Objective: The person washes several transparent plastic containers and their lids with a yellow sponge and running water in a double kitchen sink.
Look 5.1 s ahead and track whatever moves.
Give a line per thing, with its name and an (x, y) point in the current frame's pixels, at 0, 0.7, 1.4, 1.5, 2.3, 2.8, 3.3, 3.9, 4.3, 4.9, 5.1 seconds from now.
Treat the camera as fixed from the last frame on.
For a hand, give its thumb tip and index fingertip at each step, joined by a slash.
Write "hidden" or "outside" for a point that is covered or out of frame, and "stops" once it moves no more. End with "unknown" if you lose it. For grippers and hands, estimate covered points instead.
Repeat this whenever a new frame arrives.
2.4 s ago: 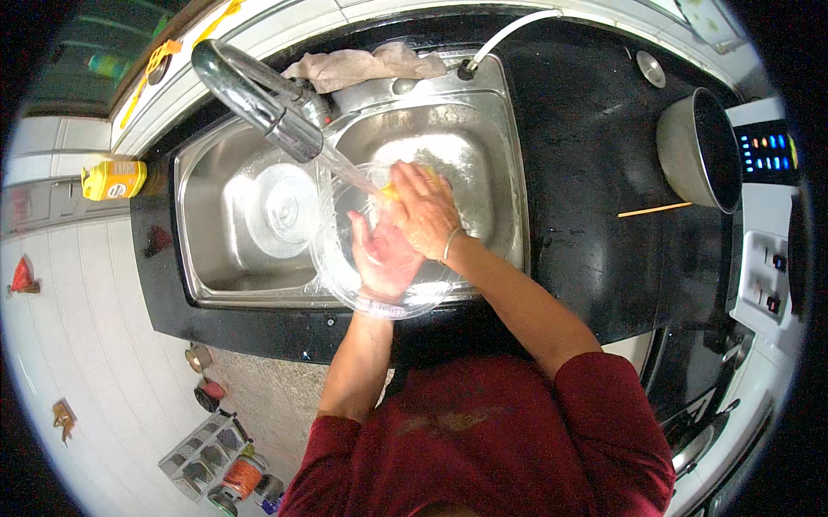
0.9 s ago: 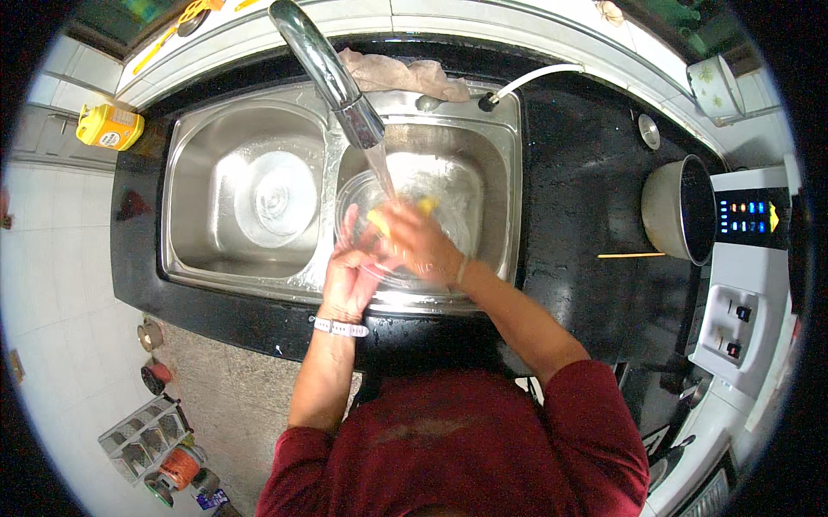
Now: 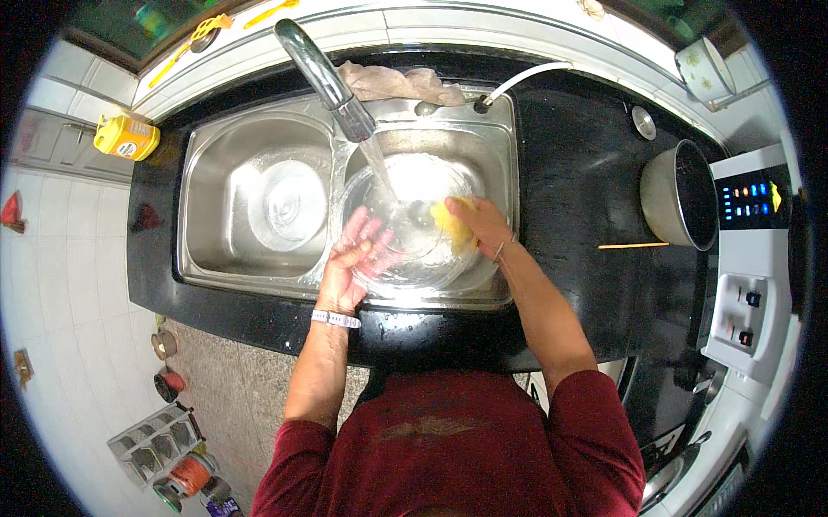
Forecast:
round transparent plastic lid: (409, 224) (392, 232) (408, 222) (420, 216) (417, 216) (404, 225) (415, 223) (399, 217) (365, 213) (432, 212) (428, 181)
yellow sponge cloth: (452, 222) (383, 182) (392, 213) (415, 210) (455, 235) (454, 238) (426, 238) (443, 240) (480, 246) (503, 256) (492, 237)
left hand: (364, 247)/(361, 214) (377, 262)/(364, 203) (370, 226)/(373, 202) (384, 229)/(383, 201) (391, 257)/(359, 221) (369, 254)/(357, 226) (386, 268)/(371, 215) (375, 248)/(359, 211) (352, 249)/(335, 210) (389, 257)/(379, 239) (397, 253)/(386, 232)
right hand: (451, 204)/(448, 207) (374, 209)/(371, 187) (382, 234)/(381, 211) (395, 216)/(398, 197) (453, 210)/(452, 206) (449, 208)/(448, 208) (362, 238)/(352, 209) (432, 210)/(430, 205) (468, 196)/(465, 202) (482, 218)/(484, 208) (478, 218)/(479, 202)

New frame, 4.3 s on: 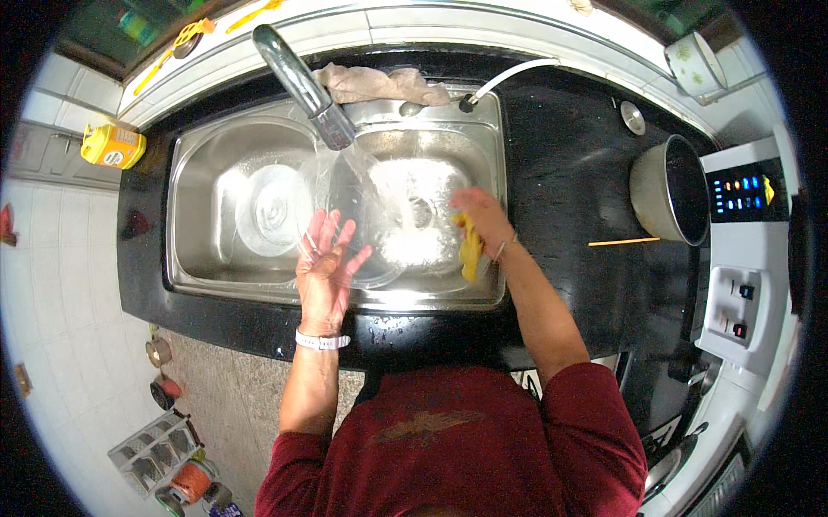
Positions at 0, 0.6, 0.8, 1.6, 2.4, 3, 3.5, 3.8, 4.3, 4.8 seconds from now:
round transparent plastic lid: (352, 216) (420, 213) (415, 182) (519, 208) (527, 208) (531, 222) (498, 201) (401, 193) (390, 225) (398, 213)
yellow sponge cloth: (470, 246) (493, 255) (480, 237) (581, 252) (528, 219) (562, 189) (504, 233) (482, 229) (424, 235) (444, 197)
left hand: (340, 253)/(322, 214) (378, 258)/(368, 241) (386, 255)/(375, 233) (480, 240)/(476, 228) (490, 245)/(485, 243) (494, 253)/(489, 249) (460, 242)/(456, 238) (383, 235)/(376, 230) (375, 270)/(363, 260) (363, 257)/(340, 230)
right hand: (456, 196)/(454, 201) (471, 218)/(473, 208) (467, 219)/(467, 203) (574, 218)/(586, 201) (532, 243)/(530, 210) (556, 205)/(561, 176) (522, 257)/(507, 235) (487, 225)/(485, 207) (425, 215)/(419, 219) (441, 206)/(434, 189)

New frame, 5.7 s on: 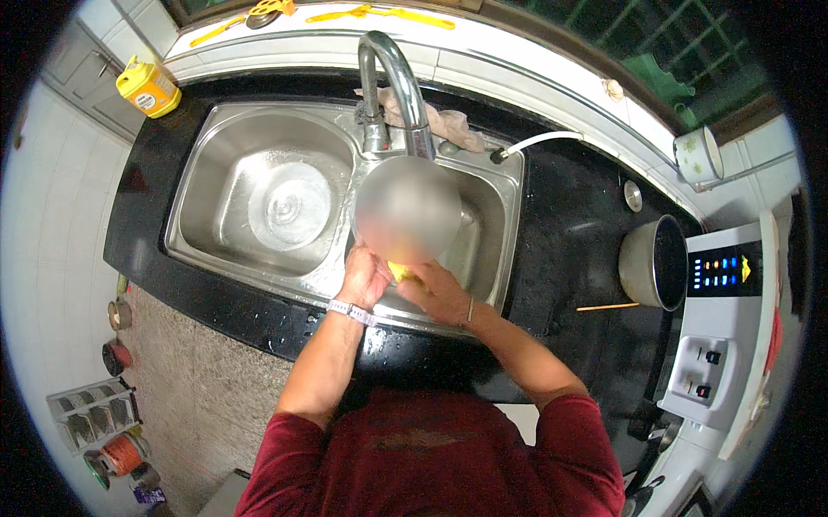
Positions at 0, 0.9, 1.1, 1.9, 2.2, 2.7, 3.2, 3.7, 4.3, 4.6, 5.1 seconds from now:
round transparent plastic lid: (409, 222) (414, 241) (415, 244) (415, 239) (513, 209) (554, 225) stops
yellow sponge cloth: (401, 270) (452, 232) (471, 256) (481, 252) (542, 267) (584, 285) (591, 312) (528, 327) (511, 320) (486, 315) (424, 273)
round transparent plastic container: (288, 206) (288, 206) (288, 206) (288, 206) (288, 206) (288, 206) (297, 207) (303, 225) (283, 216) (275, 161) (392, 237)
left hand: (384, 231)/(392, 222) (364, 235)/(379, 220) (363, 237)/(365, 237) (366, 247)/(359, 223) (329, 238)/(327, 226) (269, 238)/(254, 230) (264, 232)/(255, 228) (262, 226)/(258, 225) (246, 215)/(240, 207) (236, 214)/(228, 195) (372, 285)/(336, 251)
right hand: (401, 280)/(394, 253) (441, 236)/(441, 222) (456, 246)/(453, 233) (484, 259)/(490, 240) (534, 263)/(541, 250) (577, 277)/(578, 276) (579, 310)/(593, 300) (517, 330)/(530, 314) (501, 325)/(512, 304) (491, 304)/(486, 291) (414, 266)/(415, 264)

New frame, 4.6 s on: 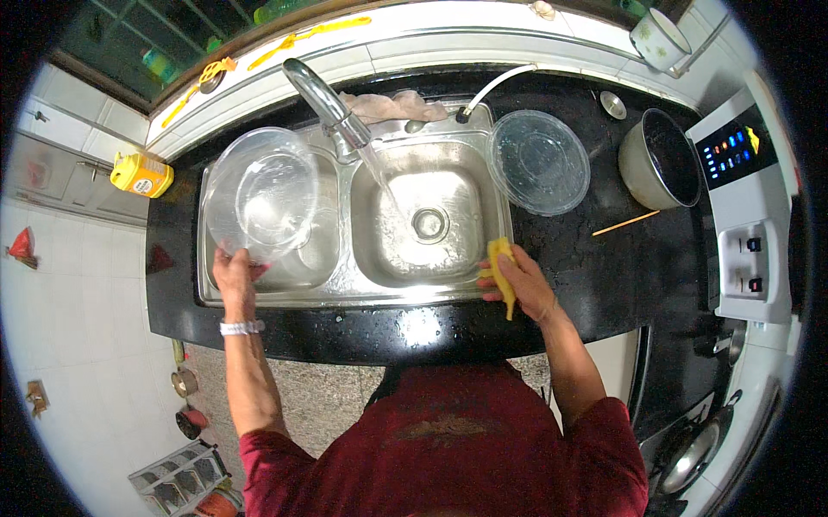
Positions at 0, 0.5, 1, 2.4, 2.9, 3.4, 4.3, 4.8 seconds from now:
yellow sponge cloth: (501, 269) (436, 250) (445, 229) (411, 259) (406, 268) (434, 259) (421, 264) (390, 259)
round transparent plastic container: (261, 195) (388, 224) (394, 216) (408, 201) (420, 208) (413, 211) (414, 213) (417, 218)
left hand: (247, 251)/(237, 238) (385, 273)/(345, 254) (384, 262)/(346, 234) (381, 241)/(369, 225) (395, 239)/(376, 228) (380, 246)/(369, 227) (388, 249)/(368, 227) (388, 265)/(368, 230)
right hand: (500, 256)/(494, 246) (425, 245)/(425, 244) (425, 223)/(428, 226) (413, 257)/(403, 248) (418, 266)/(411, 262) (428, 260)/(427, 258) (433, 266)/(422, 258) (395, 278)/(389, 259)

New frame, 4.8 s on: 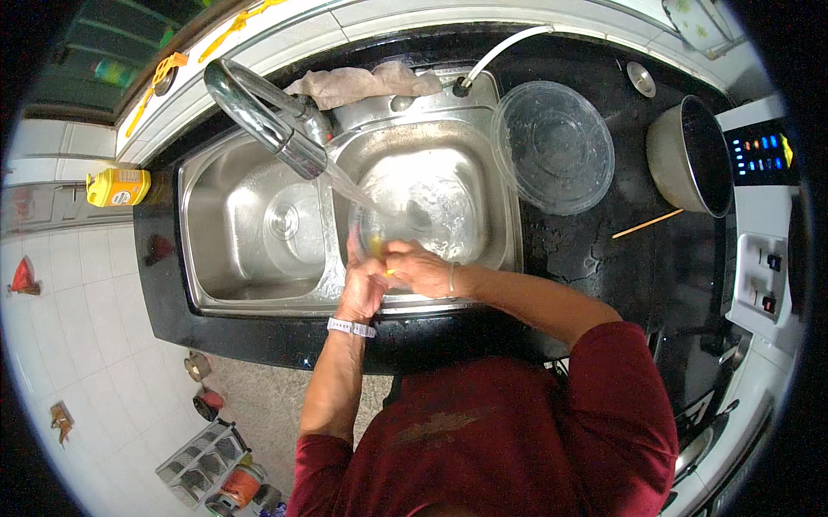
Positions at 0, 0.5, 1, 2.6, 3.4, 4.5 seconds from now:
yellow sponge cloth: (383, 257) (411, 242) (420, 257) (441, 237) (368, 212) (438, 176)
round transparent plastic container: (408, 222) (405, 222) (413, 223) (402, 215) (399, 231) (378, 220)
left hand: (381, 268)/(357, 225) (383, 270)/(359, 231) (386, 268)/(365, 233) (391, 247)/(344, 222) (401, 259)/(392, 229) (392, 247)/(387, 220)
right hand: (389, 279)/(382, 257) (406, 246)/(404, 231) (420, 258)/(410, 246) (454, 229)/(453, 233) (378, 220)/(372, 206) (445, 158)/(441, 161)

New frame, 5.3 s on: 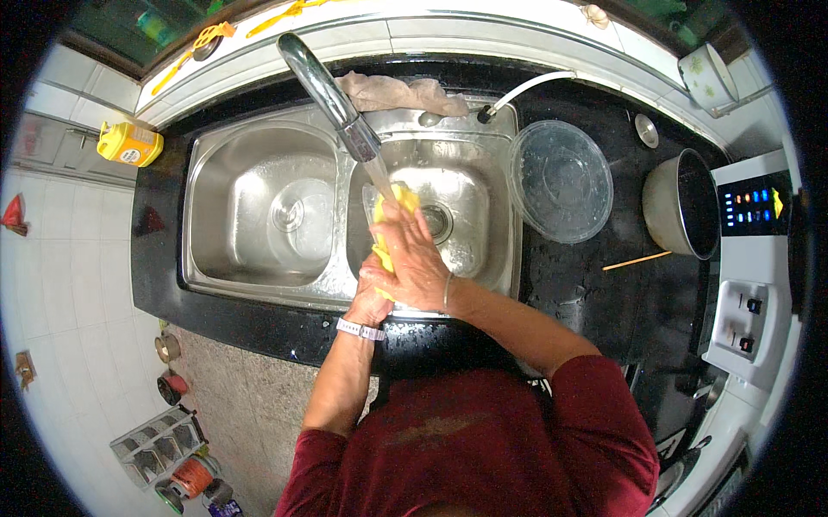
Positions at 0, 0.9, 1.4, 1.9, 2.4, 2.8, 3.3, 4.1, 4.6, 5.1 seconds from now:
yellow sponge cloth: (392, 222) (409, 204) (393, 225) (412, 227) (423, 248) (379, 193) (393, 201) (411, 209) (458, 251) (452, 287)
round transparent plastic container: (392, 233) (397, 231) (397, 238) (398, 248) (414, 272) (400, 252) (406, 231) (402, 240) (415, 211) (409, 222)
left hand: (395, 254)/(402, 239) (415, 259)/(413, 234) (414, 277)/(409, 245) (394, 268)/(386, 235) (382, 282)/(372, 244) (396, 277)/(385, 232) (417, 293)/(412, 239) (417, 274)/(403, 231) (427, 272)/(442, 234) (371, 284)/(383, 270)
right hand: (376, 258)/(378, 233) (385, 244)/(383, 216) (382, 227)/(385, 207) (402, 223)/(397, 210) (408, 239)/(413, 234) (367, 232)/(355, 211) (389, 205)/(398, 207) (400, 196)/(395, 195) (458, 226)/(450, 230) (448, 260)/(444, 262)

